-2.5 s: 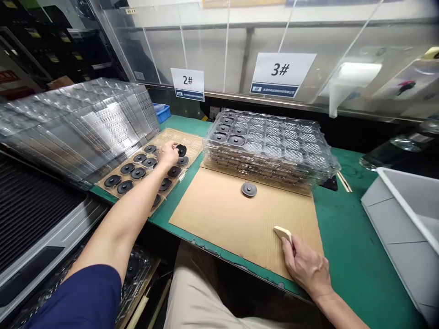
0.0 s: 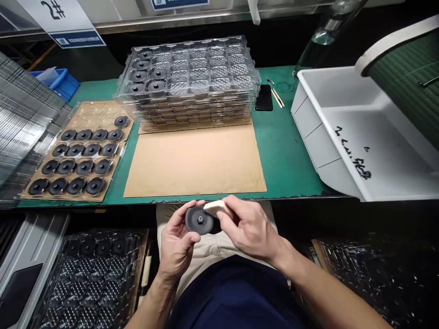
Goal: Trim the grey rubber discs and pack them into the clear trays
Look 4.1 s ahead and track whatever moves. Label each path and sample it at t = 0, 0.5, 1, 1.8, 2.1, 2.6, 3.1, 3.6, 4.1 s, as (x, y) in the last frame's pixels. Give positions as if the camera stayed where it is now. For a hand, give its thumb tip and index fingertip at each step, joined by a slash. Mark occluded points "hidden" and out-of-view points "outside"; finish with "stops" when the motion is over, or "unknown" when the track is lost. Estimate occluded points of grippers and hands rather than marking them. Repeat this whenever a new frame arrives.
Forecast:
dark grey rubber disc: (200, 220) (194, 228) (193, 234) (195, 232) (192, 224) (197, 237) (201, 236) (199, 231) (203, 235)
cream trimming tool: (217, 208) (213, 222) (209, 231) (208, 222) (207, 232) (201, 227) (205, 223) (201, 220) (199, 225)
left hand: (200, 236)/(193, 203) (181, 230)/(191, 207) (176, 216)/(197, 213) (182, 216)/(200, 213) (176, 214)/(192, 205) (184, 216)/(203, 223) (192, 213)/(211, 227) (187, 208)/(205, 218) (197, 211)/(209, 225)
right hand: (219, 217)/(221, 223) (219, 230)/(226, 241) (213, 233)/(224, 245) (214, 230)/(217, 236) (215, 236)/(222, 246) (212, 232)/(209, 228) (213, 225)/(212, 225) (209, 225)/(210, 225) (210, 226)/(206, 224)

